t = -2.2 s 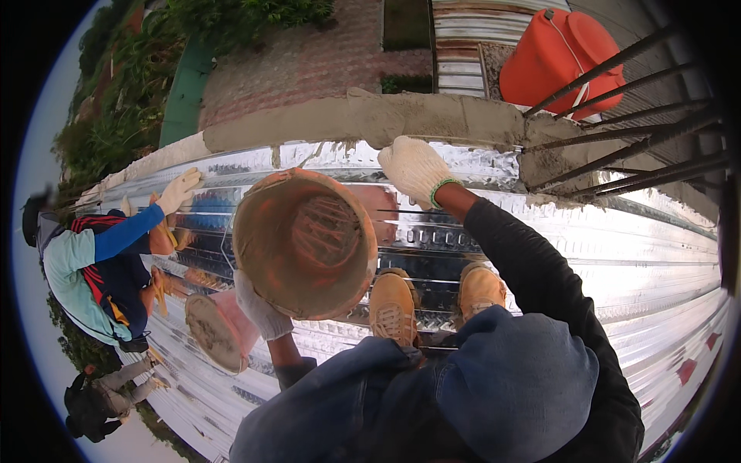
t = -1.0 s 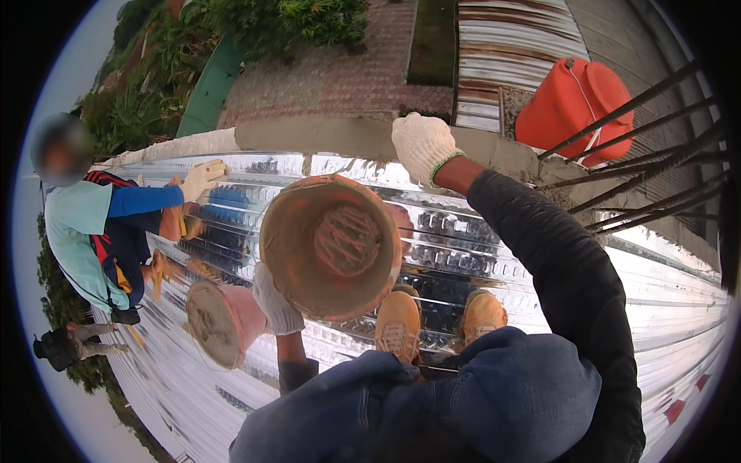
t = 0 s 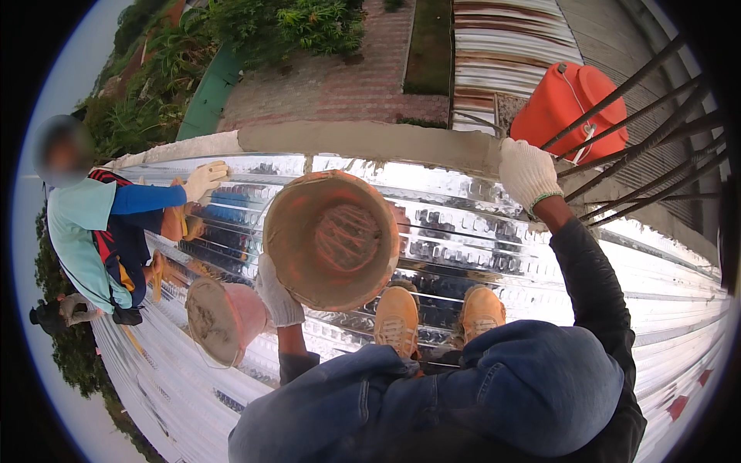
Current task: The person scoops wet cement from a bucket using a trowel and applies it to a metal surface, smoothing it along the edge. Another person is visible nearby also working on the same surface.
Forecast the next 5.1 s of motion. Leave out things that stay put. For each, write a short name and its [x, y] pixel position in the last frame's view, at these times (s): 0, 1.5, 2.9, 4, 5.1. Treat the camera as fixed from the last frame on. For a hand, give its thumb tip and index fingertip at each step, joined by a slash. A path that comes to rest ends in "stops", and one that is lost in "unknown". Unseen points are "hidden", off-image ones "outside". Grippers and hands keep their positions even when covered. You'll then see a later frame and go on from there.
empty orange bucket with cement residue: [331, 240] [326, 239] [330, 238] [173, 364] [325, 457]
trowel with wooden handle: [491, 127] [492, 123] [515, 238] [492, 225] [256, 235]
left hand: [261, 255]/[273, 246] [260, 253]/[267, 244] [268, 252]/[262, 241] [188, 423]/[184, 404] [297, 399]/[296, 408]
right hand: [507, 164]/[509, 155] [504, 169]/[510, 159] [535, 240]/[514, 247] [477, 209]/[472, 207] [297, 239]/[306, 219]

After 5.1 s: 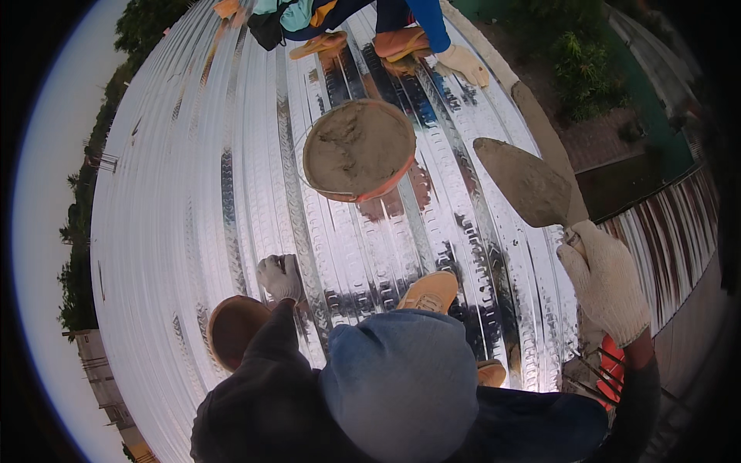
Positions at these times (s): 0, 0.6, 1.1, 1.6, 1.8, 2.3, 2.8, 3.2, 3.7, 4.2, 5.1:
trowel with wooden handle: [540, 197] [407, 155] [433, 178] [559, 304] [576, 345] [577, 353] [582, 342] [578, 320] [547, 244] [470, 258] [592, 355]
left hand: [290, 257]/[278, 260] [297, 265]/[286, 265] [296, 257]/[285, 258] [357, 242]/[345, 234] [365, 243]/[353, 233] [362, 246]/[350, 235] [354, 255]/[343, 244] [330, 280]/[318, 270] [307, 299]/[293, 290] [424, 230]/[423, 216] [428, 229]/[427, 219]
right hand: [566, 250]/[579, 250] [408, 167]/[438, 178] [458, 201]/[473, 228] [541, 341]/[529, 346] [563, 363]/[552, 359] [569, 357]/[561, 351] [574, 337]/[568, 338] [567, 320]/[557, 322] [538, 268]/[529, 279] [472, 286]/[477, 294] [568, 375]/[574, 381]

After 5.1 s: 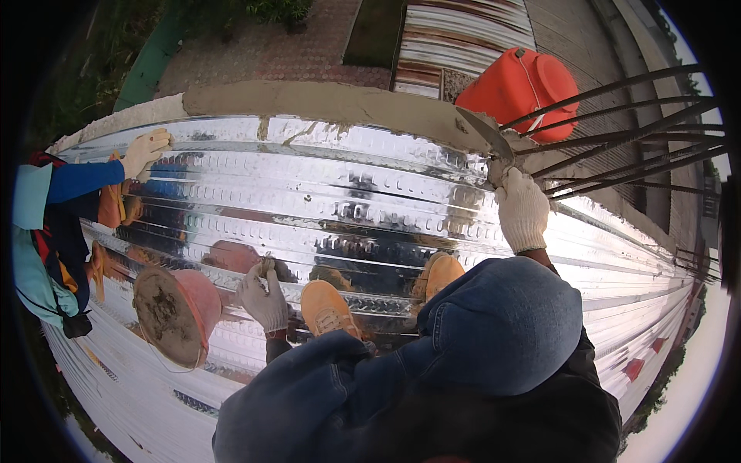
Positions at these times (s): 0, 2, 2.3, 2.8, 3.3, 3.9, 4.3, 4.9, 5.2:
trowel with wooden handle: [496, 148] [424, 179] [416, 181] [496, 197] [484, 171] [438, 142] [484, 139] [351, 122] [366, 116]
right hand: [501, 186]/[513, 183] [448, 193]/[444, 205] [437, 171]/[418, 186] [516, 199]/[498, 202] [487, 180]/[474, 186] [426, 151]/[419, 159] [479, 147]/[473, 155] [345, 141]/[347, 154] [368, 159]/[372, 154]

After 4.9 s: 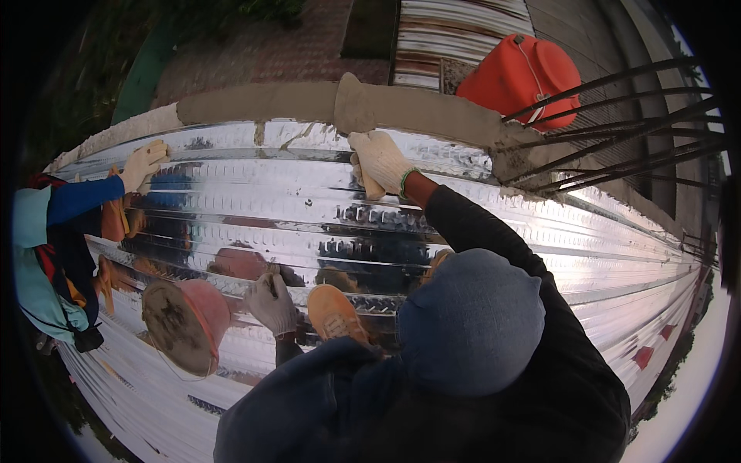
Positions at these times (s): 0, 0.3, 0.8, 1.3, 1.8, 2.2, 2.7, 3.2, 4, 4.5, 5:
trowel with wooden handle: [355, 120] [371, 113] [506, 103] [400, 74] [372, 69] [497, 102] [433, 133] [475, 176] [573, 235] [499, 208] [437, 130]
left hand: [275, 275]/[271, 276] [281, 271]/[278, 271] [280, 273]/[275, 272] [286, 272]/[283, 272] [286, 270]/[283, 271] [283, 272]/[279, 270] [276, 272]/[274, 272] [275, 267]/[272, 273] [294, 312]/[288, 314] [285, 378]/[282, 380] [282, 397]/[289, 402]
right hand: [350, 140]/[353, 153] [375, 158]/[379, 151] [506, 139]/[517, 138] [406, 108]/[410, 104] [380, 68]/[390, 63] [524, 118]/[518, 110] [443, 172]/[443, 174] [476, 218]/[475, 215] [567, 264]/[569, 271] [520, 245]/[524, 250] [443, 165]/[451, 175]

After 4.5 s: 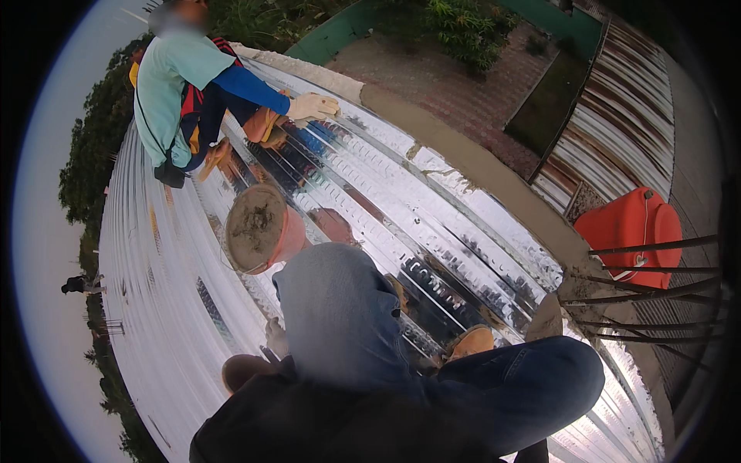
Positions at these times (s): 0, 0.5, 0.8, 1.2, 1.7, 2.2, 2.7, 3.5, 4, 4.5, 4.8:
trowel with wooden handle: [545, 321] [532, 224] [524, 214] [370, 121] [234, 230] [212, 239] [217, 190] [275, 172] [250, 182] [246, 210] [237, 193]
pink bucket full of wet cement: [264, 228] [264, 228] [264, 228] [264, 228] [264, 228] [264, 228] [264, 228] [262, 229] [257, 226] [257, 224] [256, 241]
left hand: [292, 327]/[287, 328] [270, 342]/[271, 351] [275, 337]/[276, 353] [275, 343]/[272, 358] [273, 339]/[274, 355] [271, 342]/[271, 352] [278, 349]/[278, 359] [228, 256]/[251, 269] [229, 247]/[250, 264] [230, 247]/[250, 262] [229, 253]/[245, 272]
right hand: [541, 361]/[541, 368] [523, 252]/[524, 263] [513, 260]/[517, 266] [375, 181]/[387, 180] [251, 235]/[256, 223] [234, 248]/[241, 240] [233, 203]/[247, 200] [290, 192]/[299, 191] [271, 192]/[282, 195] [282, 209]/[285, 209] [260, 200]/[261, 199]

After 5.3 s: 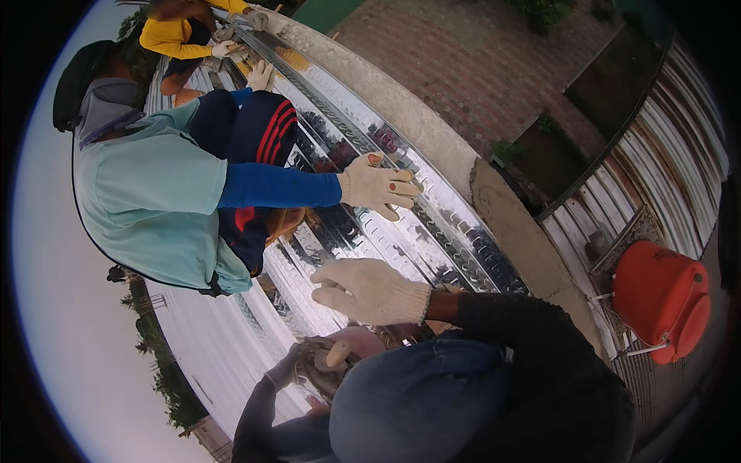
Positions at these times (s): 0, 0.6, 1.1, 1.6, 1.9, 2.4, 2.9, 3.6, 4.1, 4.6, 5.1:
pink bucket full of wet cement: [336, 363] [340, 366] [343, 361] [343, 366] [346, 368] [342, 368] [346, 367] [356, 363] [357, 365] [348, 369] hidden
left hand: [294, 342]/[314, 351] [299, 336]/[322, 347] [303, 328]/[327, 339] [303, 334]/[327, 342] [302, 336]/[329, 341] [295, 327]/[330, 333] [292, 319]/[326, 324] [330, 331]/[331, 327] [331, 336]/[335, 330] [309, 306]/[309, 309] [413, 94]/[390, 86]
right hand: [321, 297]/[323, 282] [422, 146]/[429, 161] [427, 151]/[434, 154] [426, 158]/[443, 160] [428, 163]/[450, 139] [427, 174]/[445, 150] [396, 276]/[394, 263] [392, 281]/[395, 272] [437, 165]/[454, 140] [422, 135]/[448, 117] [434, 145]/[452, 121]

